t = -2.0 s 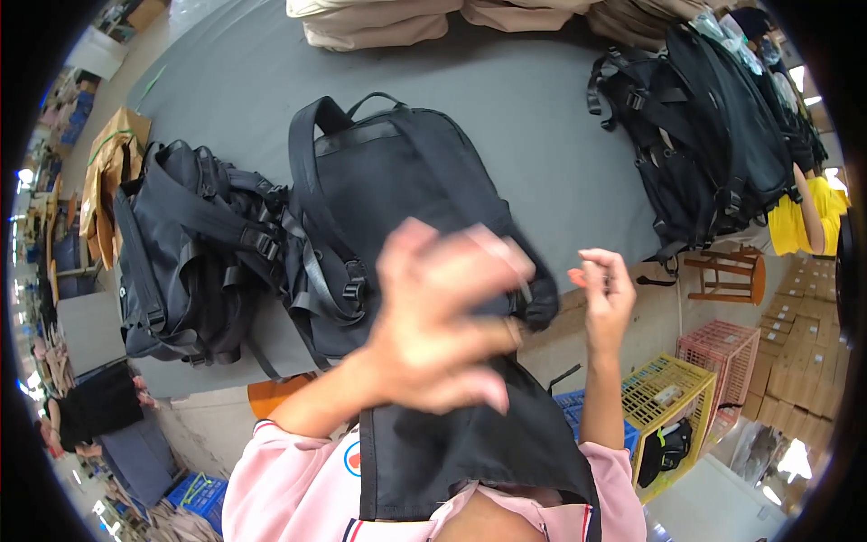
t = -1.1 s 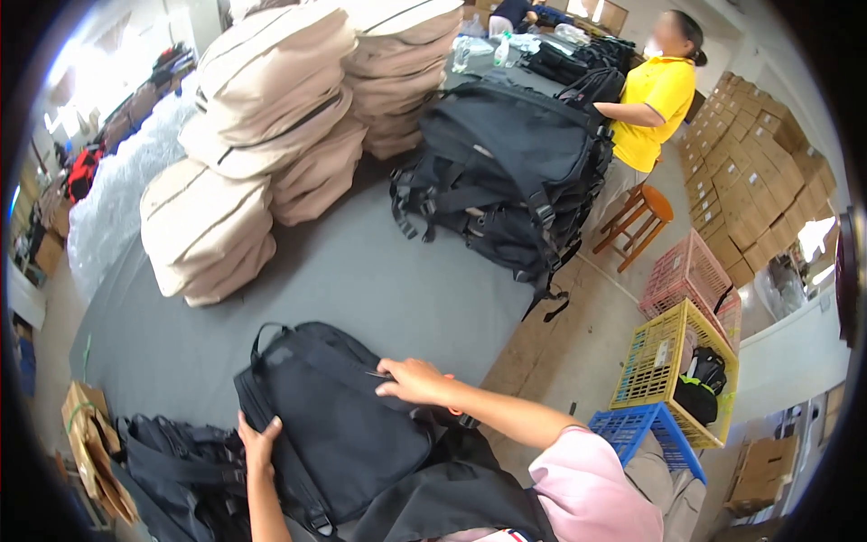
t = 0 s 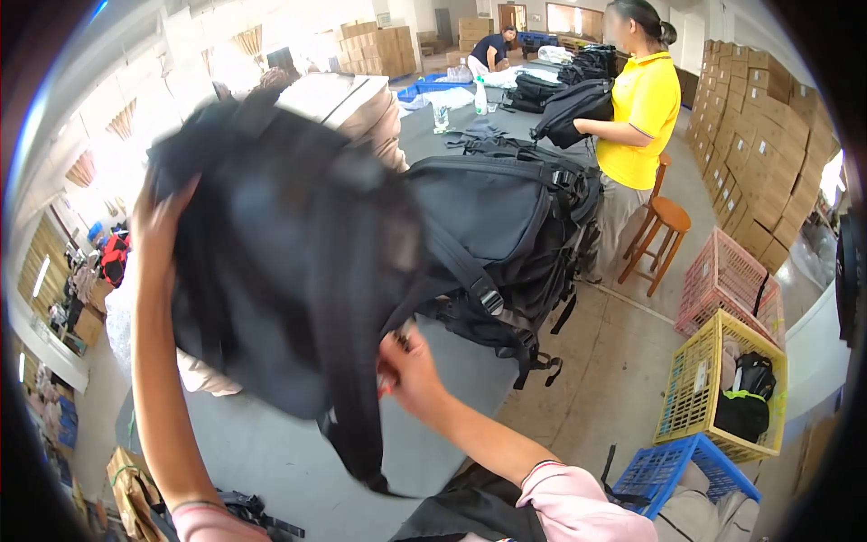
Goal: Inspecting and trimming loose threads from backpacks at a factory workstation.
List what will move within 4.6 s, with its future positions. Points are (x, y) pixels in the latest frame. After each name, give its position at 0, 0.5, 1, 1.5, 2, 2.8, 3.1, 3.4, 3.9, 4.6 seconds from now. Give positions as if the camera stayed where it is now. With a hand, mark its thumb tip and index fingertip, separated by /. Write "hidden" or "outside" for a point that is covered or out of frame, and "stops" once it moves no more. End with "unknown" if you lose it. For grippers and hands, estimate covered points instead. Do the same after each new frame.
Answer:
black backpack: (291, 257) (472, 198) (457, 222) stops
black backpack: (237, 515) (237, 515) (237, 515) outside (245, 538) (302, 475) (305, 473) (328, 467) (299, 466) (283, 463)
thread snips with orange loop: (401, 341) (460, 243) (430, 324) (396, 421) (314, 412) (380, 427) (352, 381) (322, 378) (303, 386) (276, 390)
left hand: (188, 179)/(181, 147) (353, 339)/(364, 283) (283, 493)/(255, 466) outside (359, 528)/(333, 518) (302, 522)/(311, 508) (262, 447)/(262, 437) (297, 394)/(297, 372) (265, 389)/(279, 386) (257, 403)/(265, 394)
right hand: (380, 337)/(381, 333) (458, 236)/(455, 235) (414, 314)/(405, 314) (384, 425)/(384, 429) (288, 403)/(289, 399) (367, 440)/(374, 432) (341, 393)/(348, 387) (317, 393)/(318, 386) (300, 402)/(300, 400) (273, 404)/(277, 400)

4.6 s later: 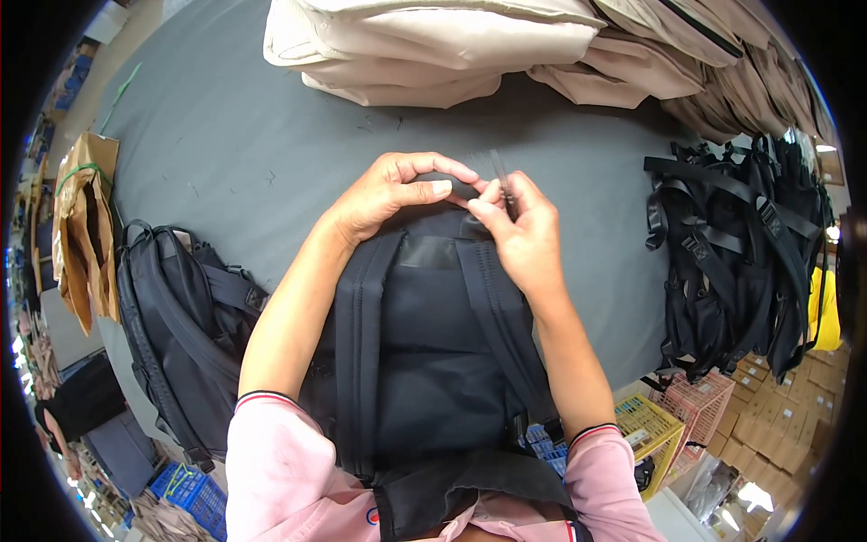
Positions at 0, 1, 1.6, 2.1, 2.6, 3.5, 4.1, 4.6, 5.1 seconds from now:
black backpack: (433, 346) (430, 346) (426, 355) (421, 356) stops
thread snips with orange loop: (505, 190) (499, 209) (509, 214) (499, 224) (495, 224) (517, 228) (505, 232) (511, 226) (524, 220)
left hand: (455, 188)/(473, 176) (453, 181)/(470, 176) (470, 179)/(464, 193) (471, 178)/(468, 188) (474, 180)/(468, 189) stops
right hand: (474, 203)/(489, 205) (509, 221)/(502, 197) (491, 220)/(499, 204) (514, 234)/(507, 215) (518, 226)/(508, 211) (510, 238)/(514, 210) (508, 248)/(507, 230) (519, 237)/(513, 214) (509, 231)/(510, 211)

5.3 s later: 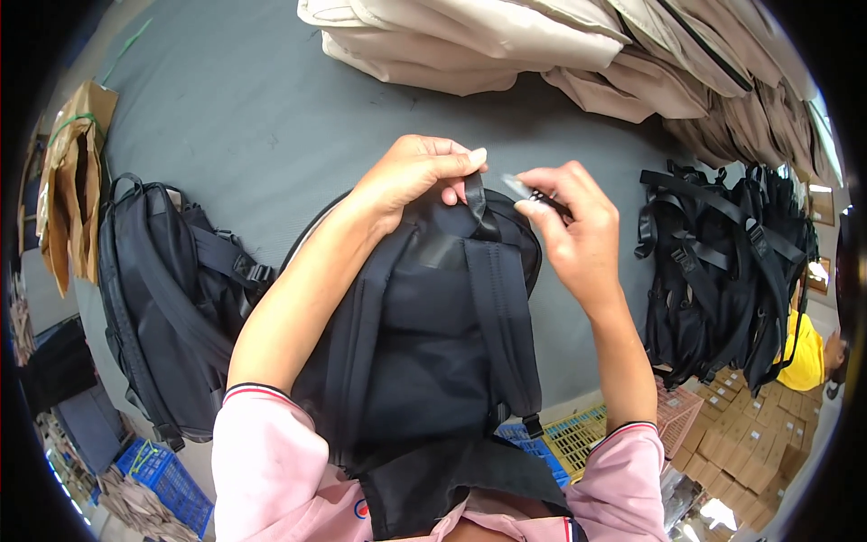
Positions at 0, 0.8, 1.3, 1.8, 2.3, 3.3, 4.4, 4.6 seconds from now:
black backpack: (417, 332) (416, 321) (417, 322) (422, 327) (420, 325) (416, 318) (408, 373) (400, 390)
thread snips with orange loop: (536, 196) (475, 138) (498, 162) (474, 169) (466, 176) (518, 277) (386, 337) (394, 399)
left hand: (484, 149)/(479, 173) (413, 177)/(405, 160) (429, 170)/(439, 172) (430, 190)/(442, 174) (432, 193)/(441, 172) (388, 193)/(392, 155) (416, 238)/(431, 209) (406, 261)/(395, 239)
right hand: (522, 200)/(525, 179) (477, 150)/(477, 136) (487, 176)/(496, 149) (481, 181)/(479, 164) (477, 182)/(477, 166) (489, 285)/(496, 282) (344, 350)/(361, 329) (372, 398)/(376, 385)

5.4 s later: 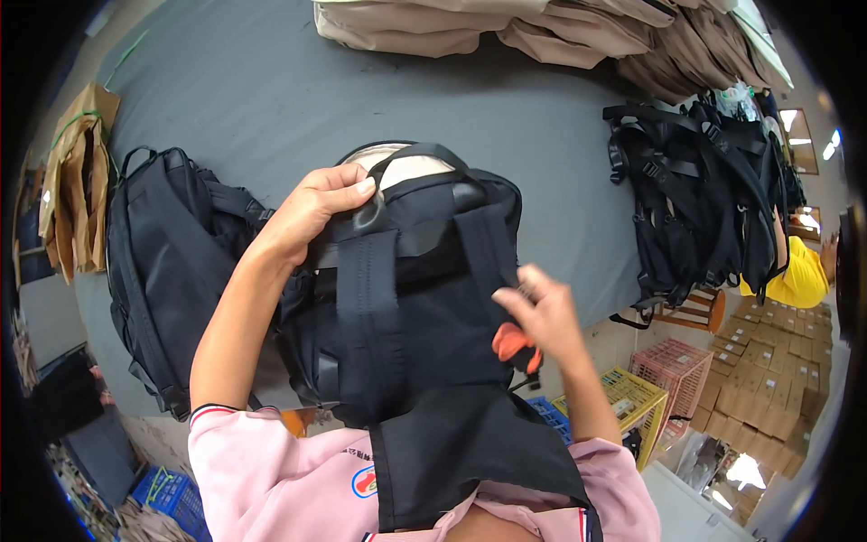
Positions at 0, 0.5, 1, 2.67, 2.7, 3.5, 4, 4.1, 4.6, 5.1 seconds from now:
black backpack: (413, 285) (415, 275) (412, 257) (390, 279) (388, 283) (396, 311) (393, 300) stops
thread snips with orange loop: (526, 298) (518, 292) (590, 141) (378, 200) (386, 197) (427, 248) (470, 340) (468, 339) (460, 348) (470, 349)
left hand: (376, 181)/(368, 201) (368, 144)/(371, 158) (345, 281)/(348, 255) (291, 153)/(330, 164) (288, 171)/(334, 182) (443, 381)/(393, 379) (433, 363)/(411, 323) (437, 364)/(412, 324) (438, 368)/(415, 332) (437, 374)/(412, 335)
right hand: (502, 291)/(519, 285) (496, 304)/(524, 294) (558, 146)/(554, 131) (343, 222)/(353, 181) (347, 217)/(358, 173) (400, 264)/(389, 256) (465, 350)/(473, 328) (465, 349)/(471, 332) (459, 355)/(468, 340) (465, 352)/(468, 339)

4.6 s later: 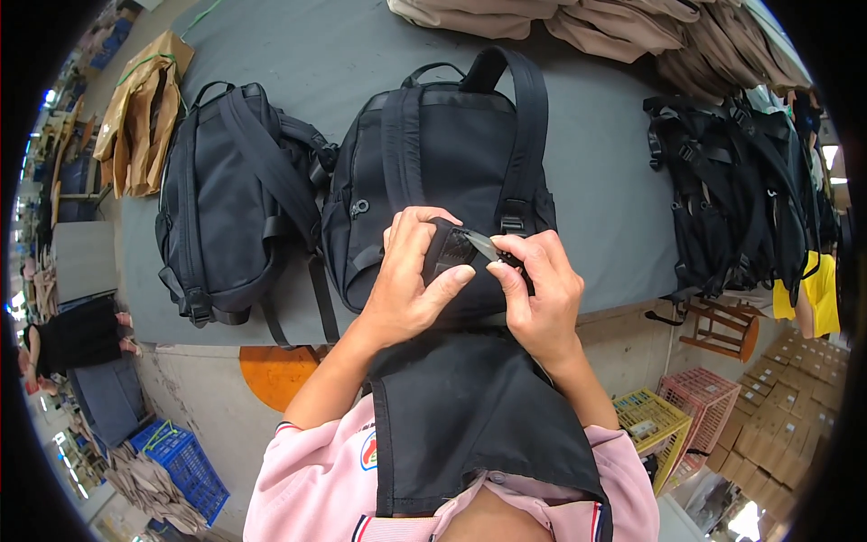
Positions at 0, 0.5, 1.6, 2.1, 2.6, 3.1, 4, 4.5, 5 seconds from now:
black backpack: (440, 201) (437, 201) (444, 212) (436, 212) (440, 214) (442, 212) (449, 214) (461, 210) (453, 210)
thread snips with orange loop: (496, 252) (506, 256) (419, 240) (536, 222) (478, 251) (484, 258) (492, 261) (464, 260) (517, 220)
left hand: (472, 274)/(454, 235) (470, 277)/(451, 240) (392, 287)/(378, 266) (410, 256)/(431, 244) (428, 259)/(442, 244) (435, 261)/(443, 248) (440, 268)/(454, 252) (512, 143)/(501, 141) (437, 270)/(417, 250)
right hand: (494, 261)/(504, 242) (500, 261)/(504, 244) (424, 220)/(416, 216) (489, 217)/(475, 219) (485, 262)/(481, 238) (487, 269)/(486, 241) (492, 267)/(493, 245) (466, 259)/(469, 249) (489, 225)/(502, 238)

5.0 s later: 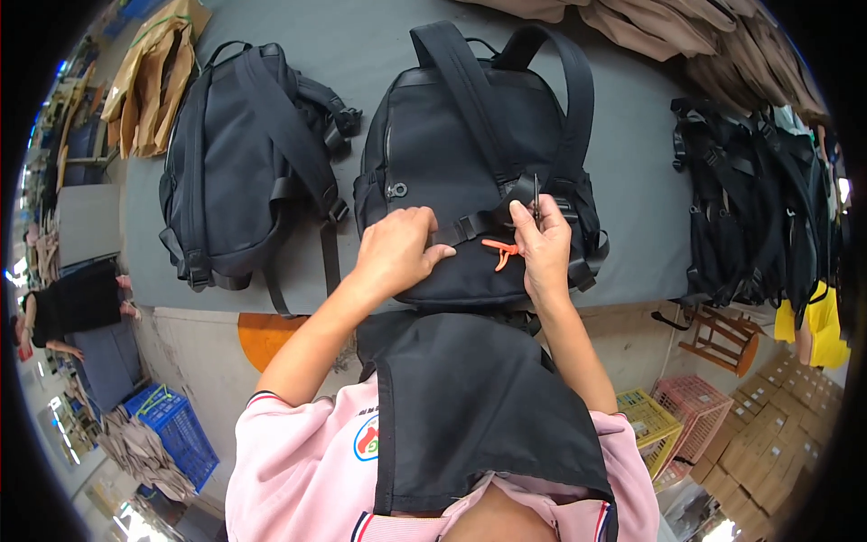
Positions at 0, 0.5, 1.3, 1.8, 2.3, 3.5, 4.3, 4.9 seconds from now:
thread snips with orange loop: (536, 203) (476, 254) (485, 271) (490, 272) (493, 274) (514, 280) (539, 254) (523, 245)
left hand: (449, 248)/(431, 225) (413, 272)/(406, 272) (456, 279)/(468, 260) (453, 280)/(468, 264) (459, 279)/(469, 261) (470, 274)/(475, 247) (485, 242)/(479, 235) (466, 218)/(472, 213)
right hand: (508, 205)/(520, 220) (472, 250)/(467, 240) (485, 280)/(492, 259) (496, 281)/(498, 257) (493, 285)/(499, 262) (499, 289)/(499, 246) (513, 243)/(531, 217) (508, 255)/(522, 237)

